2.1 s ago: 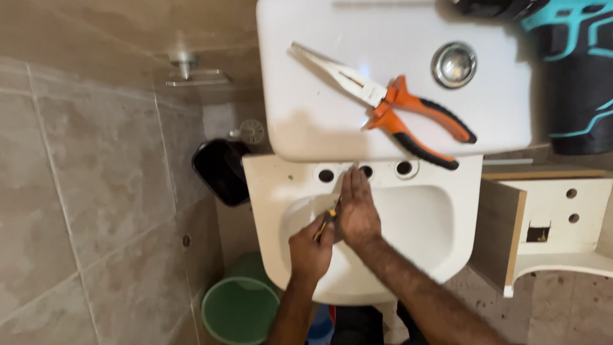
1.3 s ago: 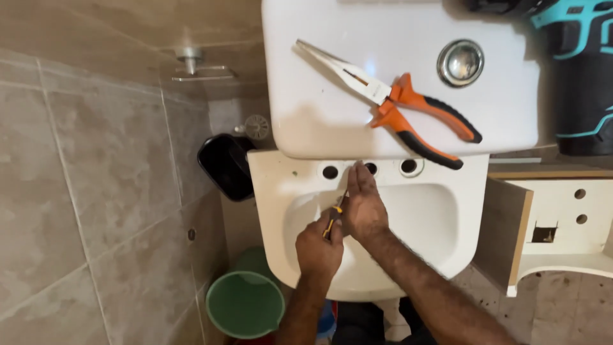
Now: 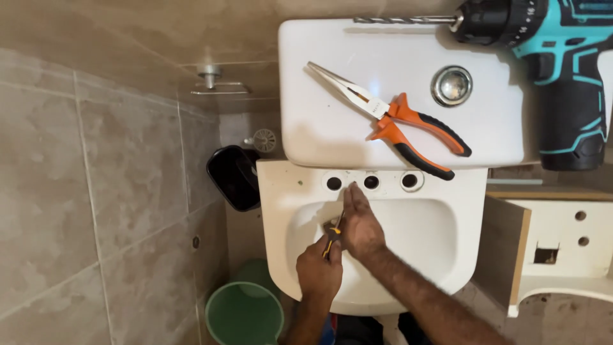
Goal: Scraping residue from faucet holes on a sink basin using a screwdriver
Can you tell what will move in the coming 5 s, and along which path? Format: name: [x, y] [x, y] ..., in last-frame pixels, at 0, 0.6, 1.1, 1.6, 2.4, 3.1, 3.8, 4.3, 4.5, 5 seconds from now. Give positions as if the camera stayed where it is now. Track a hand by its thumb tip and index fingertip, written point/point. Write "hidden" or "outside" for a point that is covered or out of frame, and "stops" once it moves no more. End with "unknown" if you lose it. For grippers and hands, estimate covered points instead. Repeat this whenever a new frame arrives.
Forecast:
yellow and black screwdriver: [337, 229] [340, 223] [342, 227] [341, 221] [348, 213] [345, 213] [348, 214] [387, 220] [411, 225] [445, 192]
left hand: [341, 234]/[335, 229] [338, 241]/[337, 234] [340, 237]/[338, 226] [343, 232]/[340, 227] [350, 226]/[347, 222] [347, 226]/[342, 224] [347, 225]/[347, 220] [387, 240]/[390, 235] [417, 250]/[418, 236] [460, 206]/[460, 198]
right hand: [346, 212]/[347, 185] [347, 219]/[351, 189] [347, 213]/[353, 184] [345, 208]/[351, 179] [355, 204]/[357, 174] [350, 207]/[355, 178] [351, 207]/[362, 174] [388, 238]/[395, 217] [423, 248]/[423, 219] [463, 206]/[470, 217]

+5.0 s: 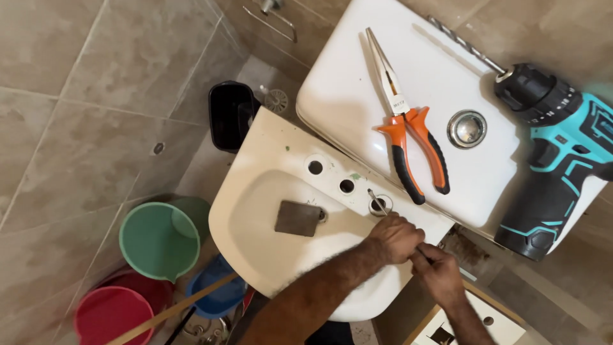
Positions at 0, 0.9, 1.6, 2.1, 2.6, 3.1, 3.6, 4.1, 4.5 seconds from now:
yellow and black screwdriver: [404, 233] [403, 222] [398, 215] [399, 211] [401, 221] [400, 217] [403, 218] [402, 221] [398, 222]
left hand: [408, 252]/[412, 245] [416, 239]/[412, 235] [412, 234]/[408, 230] [414, 233]/[413, 227] [411, 233]/[412, 229] [412, 233]/[412, 226] [416, 231]/[415, 224] [411, 241]/[414, 232] [407, 242]/[411, 232]
right hand: [411, 252]/[411, 265] [417, 236]/[422, 257] [412, 229]/[416, 250] [414, 229]/[417, 250] [418, 233]/[420, 251] [411, 224]/[414, 241] [409, 223]/[412, 244] [416, 232]/[417, 244] [413, 231]/[414, 246]

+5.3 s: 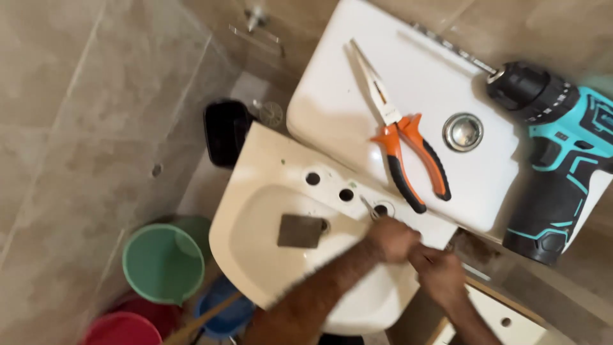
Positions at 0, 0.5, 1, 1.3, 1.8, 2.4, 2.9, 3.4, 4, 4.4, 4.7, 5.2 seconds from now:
yellow and black screwdriver: [396, 239] [392, 234] [394, 226] [399, 225] [402, 216] [399, 211] [411, 221] [404, 222] [400, 217] [406, 233] [409, 234] [406, 223]
left hand: [407, 253]/[410, 248] [408, 249]/[404, 246] [406, 243]/[407, 239] [416, 241]/[416, 235] [418, 246]/[421, 237] [408, 236]/[410, 225] [419, 237]/[417, 230] [417, 241]/[420, 234] [414, 244]/[415, 235] [419, 237]/[419, 232] [421, 244]/[424, 236] [414, 242]/[416, 232]
right hand: [420, 257]/[419, 268] [407, 246]/[407, 272] [412, 243]/[412, 261] [419, 240]/[420, 252] [421, 232]/[425, 249] [415, 227]/[422, 242] [421, 233]/[424, 244] [422, 238]/[430, 252] [414, 232]/[423, 247] [419, 234]/[423, 244] [425, 241]/[428, 255] [415, 229]/[418, 244]

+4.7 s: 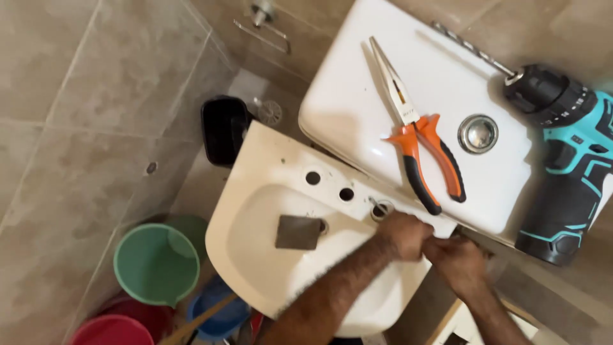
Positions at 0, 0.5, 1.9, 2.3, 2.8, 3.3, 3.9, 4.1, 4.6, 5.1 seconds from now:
yellow and black screwdriver: [409, 232] [406, 220] [386, 274] [386, 269] [386, 266] [385, 264] [393, 264] [395, 264] [410, 262] [421, 258]
left hand: [421, 241]/[424, 233] [414, 239]/[415, 230] [392, 242]/[396, 247] [399, 231]/[397, 245] [399, 227]/[397, 241] [398, 228]/[395, 244] [401, 225]/[404, 239] [403, 223]/[405, 237] [405, 220]/[410, 226] [402, 212]/[407, 217]
right hand: [425, 239]/[427, 252] [415, 227]/[418, 242] [378, 298]/[396, 274] [377, 291]/[392, 269] [382, 287]/[395, 262] [380, 290]/[391, 267] [388, 288]/[399, 264] [392, 287]/[401, 263] [414, 288]/[418, 260] [432, 278]/[429, 254]

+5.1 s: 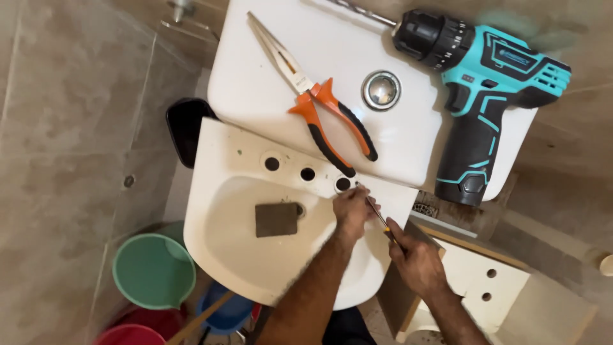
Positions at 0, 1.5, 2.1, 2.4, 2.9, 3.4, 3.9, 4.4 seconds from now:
yellow and black screwdriver: [384, 225] [405, 210] [396, 210] [395, 211] [388, 211] [376, 223] [364, 238] [289, 268]
left hand: [364, 184]/[370, 188] [362, 201]/[367, 201] [359, 200]/[364, 200] [358, 201]/[363, 201] [355, 198]/[359, 198] [347, 197]/[353, 200] [347, 200]/[349, 207] [287, 252]/[291, 254]
right hand: [392, 242]/[389, 219] [417, 215]/[408, 204] [408, 217]/[407, 210] [413, 217]/[403, 217] [400, 219]/[398, 211] [383, 239]/[384, 221] [367, 253]/[372, 237] [313, 257]/[313, 242]

